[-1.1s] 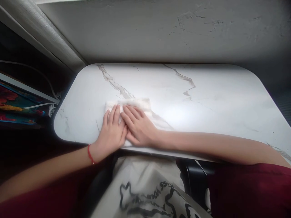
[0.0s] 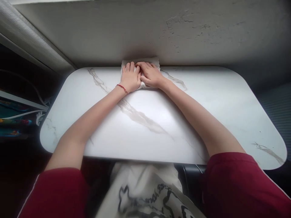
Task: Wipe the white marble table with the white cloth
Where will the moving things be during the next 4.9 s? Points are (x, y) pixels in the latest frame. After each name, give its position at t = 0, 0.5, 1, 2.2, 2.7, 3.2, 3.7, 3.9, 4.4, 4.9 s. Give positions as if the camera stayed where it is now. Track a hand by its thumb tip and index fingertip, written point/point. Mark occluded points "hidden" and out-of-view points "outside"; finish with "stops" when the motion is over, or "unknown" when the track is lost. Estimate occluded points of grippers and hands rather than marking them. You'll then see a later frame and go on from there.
folded white cloth: (140, 73) (146, 89) (169, 133) (183, 72) (183, 74) (189, 89) (229, 123) (243, 119) (233, 79) (230, 72)
left hand: (141, 75)/(139, 67) (146, 93)/(145, 83) (169, 142)/(171, 125) (183, 75)/(182, 66) (183, 77)/(181, 70) (189, 94)/(188, 83) (230, 129)/(229, 113) (243, 125)/(242, 111) (234, 83)/(237, 75) (231, 76)/(234, 69)
right hand: (140, 76)/(134, 67) (147, 95)/(142, 84) (170, 147)/(169, 124) (182, 75)/(177, 66) (183, 77)/(177, 69) (190, 96)/(183, 83) (230, 133)/(227, 111) (242, 128)/(240, 106) (230, 81)/(225, 70) (227, 72)/(221, 65)

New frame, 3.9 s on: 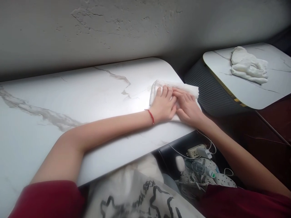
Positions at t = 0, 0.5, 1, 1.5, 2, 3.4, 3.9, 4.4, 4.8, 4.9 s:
folded white cloth: (174, 101) (162, 70) (159, 65) (158, 106) (135, 92) (101, 137) (67, 102) (55, 89) (54, 89) (53, 91)
left hand: (175, 105)/(173, 94) (162, 74)/(163, 66) (159, 68)/(161, 62) (159, 114)/(157, 101) (137, 99)/(135, 89) (100, 145)/(98, 129) (66, 111)/(65, 97) (51, 94)/(51, 84) (50, 95)/(51, 86) (50, 98)/(50, 88)
right hand: (176, 108)/(169, 92) (160, 72)/(156, 64) (156, 65)/(152, 59) (160, 114)/(153, 99) (136, 100)/(128, 86) (100, 144)/(90, 128) (66, 108)/(57, 98) (50, 89)/(43, 84) (52, 91)/(42, 85) (53, 94)/(42, 88)

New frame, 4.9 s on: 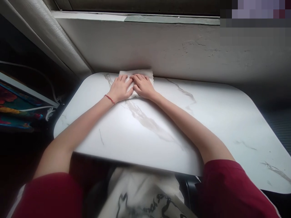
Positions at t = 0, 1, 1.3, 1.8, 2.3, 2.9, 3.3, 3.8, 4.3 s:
folded white cloth: (135, 84) (98, 129) (95, 111) (119, 80) (118, 79) (143, 124) (146, 124) (175, 88) (177, 87)
left hand: (133, 88)/(134, 81) (90, 133)/(93, 123) (87, 113)/(90, 103) (113, 81)/(115, 76) (113, 83)/(116, 76) (142, 119)/(139, 119) (148, 126)/(145, 120) (174, 88)/(172, 83) (175, 87)/(173, 81)
right hand: (135, 85)/(129, 79) (90, 138)/(89, 121) (87, 117)/(86, 103) (114, 84)/(113, 74) (117, 83)/(114, 74) (148, 131)/(141, 114) (149, 132)/(142, 116) (176, 91)/(172, 82) (178, 90)/(173, 82)

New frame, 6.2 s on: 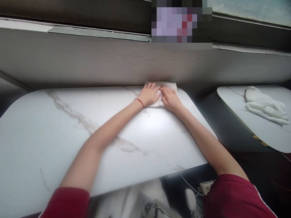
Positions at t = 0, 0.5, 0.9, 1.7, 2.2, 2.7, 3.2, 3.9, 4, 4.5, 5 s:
folded white cloth: (161, 94) (183, 122) (192, 129) (160, 94) (164, 119) (143, 123) (125, 95) (126, 97) (126, 103) (120, 160) (89, 120)
left hand: (159, 95)/(158, 90) (181, 128)/(182, 116) (190, 143)/(191, 125) (160, 101)/(159, 90) (160, 131)/(160, 114) (144, 131)/(138, 117) (126, 101)/(123, 90) (123, 105)/(120, 92) (122, 112)/(120, 98) (111, 159)/(114, 147) (80, 120)/(83, 107)
right hand: (162, 96)/(158, 89) (190, 128)/(183, 116) (200, 134)/(191, 122) (166, 93)/(160, 89) (170, 121)/(162, 113) (148, 125)/(141, 115) (129, 96)/(123, 90) (128, 99)/(124, 92) (128, 105)/(124, 98) (119, 170)/(114, 153) (84, 125)/(81, 112)

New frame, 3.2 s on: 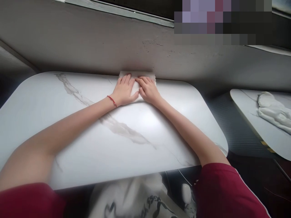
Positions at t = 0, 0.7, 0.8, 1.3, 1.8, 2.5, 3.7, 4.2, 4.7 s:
folded white cloth: (137, 86) (137, 88) (137, 94) (131, 150) (100, 108) (81, 85) (77, 118) (42, 157) (29, 119)
left hand: (138, 92)/(135, 80) (134, 96)/(132, 83) (133, 103)/(132, 88) (122, 148)/(125, 137) (92, 106)/(94, 94) (72, 83)/(73, 72) (65, 117)/(69, 103) (23, 163)/(33, 139) (16, 118)/(24, 103)
right hand: (140, 87)/(135, 81) (139, 91)/(135, 83) (139, 97)/(135, 89) (130, 159)/(125, 142) (95, 112)/(91, 99) (77, 86)/(72, 79) (72, 122)/(68, 107) (33, 172)/(29, 146) (13, 127)/(17, 110)

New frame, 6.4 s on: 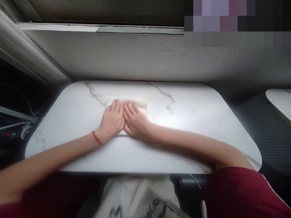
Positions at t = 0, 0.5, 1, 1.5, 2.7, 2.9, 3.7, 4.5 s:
folded white cloth: (126, 116) (134, 89) (134, 89) (141, 105) (166, 89) (165, 89) (181, 112) (199, 104)
left hand: (122, 115)/(122, 103) (133, 88)/(131, 84) (132, 87)/(131, 83) (138, 106)/(137, 97) (167, 90)/(163, 82) (166, 90)/(163, 82) (186, 114)/(181, 101) (201, 108)/(199, 94)
right hand: (122, 123)/(121, 107) (134, 92)/(130, 84) (133, 93)/(129, 85) (142, 111)/(134, 100) (168, 91)/(160, 84) (168, 92)/(160, 84) (188, 117)/(178, 104) (202, 108)/(193, 98)

